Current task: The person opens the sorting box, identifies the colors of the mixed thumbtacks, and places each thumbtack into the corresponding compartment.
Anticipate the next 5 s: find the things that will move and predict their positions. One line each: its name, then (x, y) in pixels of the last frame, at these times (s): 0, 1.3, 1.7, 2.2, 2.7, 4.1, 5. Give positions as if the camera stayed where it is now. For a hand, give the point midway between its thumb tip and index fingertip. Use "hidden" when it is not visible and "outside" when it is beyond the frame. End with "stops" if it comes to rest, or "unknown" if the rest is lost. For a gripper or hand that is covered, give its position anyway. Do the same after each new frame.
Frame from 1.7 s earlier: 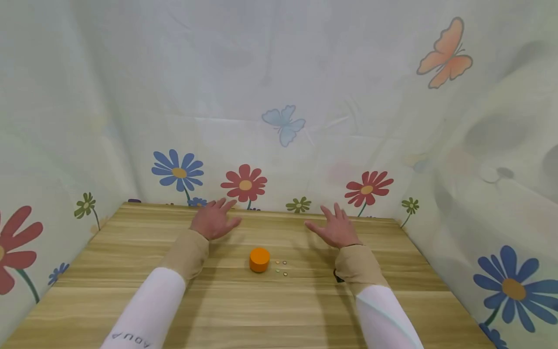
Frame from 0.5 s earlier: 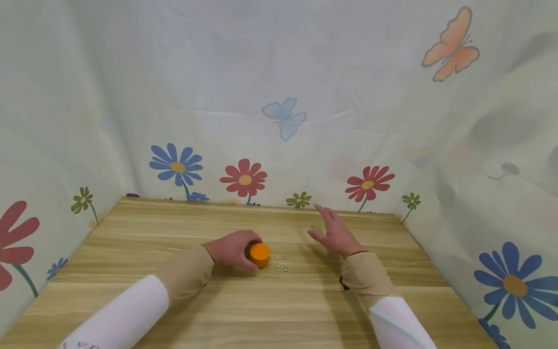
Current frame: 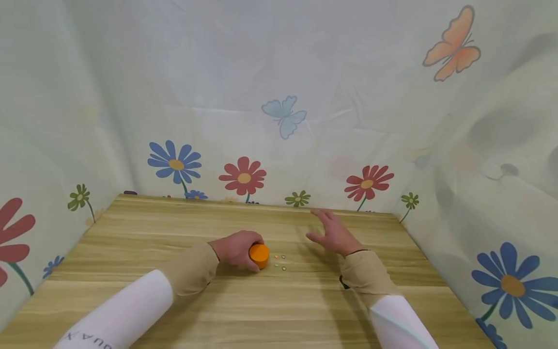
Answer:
right hand: (313, 221) (283, 248) (268, 258) (261, 262) stops

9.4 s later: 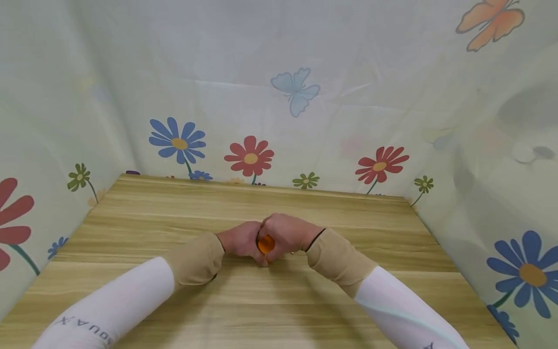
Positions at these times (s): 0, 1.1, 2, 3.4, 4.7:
round orange tin lid: (266, 243) (265, 244) (266, 243) (267, 242) (277, 232)
right hand: (268, 249) (268, 251) (268, 252) (268, 251) (278, 232)

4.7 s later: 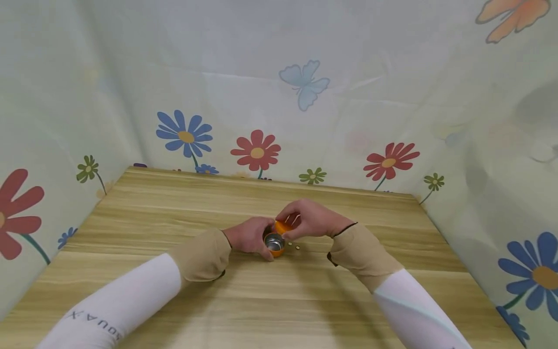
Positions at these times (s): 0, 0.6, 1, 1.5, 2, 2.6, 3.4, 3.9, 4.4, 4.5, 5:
round orange tin lid: (282, 228) (300, 215) (311, 216) (312, 223) (315, 225) (316, 225) hidden hidden hidden hidden hidden
right hand: (284, 228) (300, 216) (310, 217) (312, 221) (317, 224) (316, 222) (296, 227) (295, 229) stops

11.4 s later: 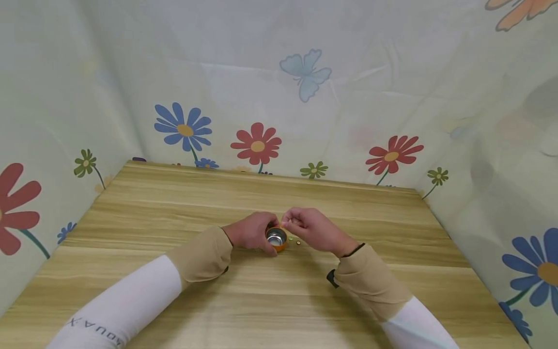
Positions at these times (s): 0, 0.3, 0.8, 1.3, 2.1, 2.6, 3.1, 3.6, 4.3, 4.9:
right hand: (288, 225) (286, 225) (281, 229) (280, 233) (279, 234) (280, 234) (281, 234) (281, 229) unknown

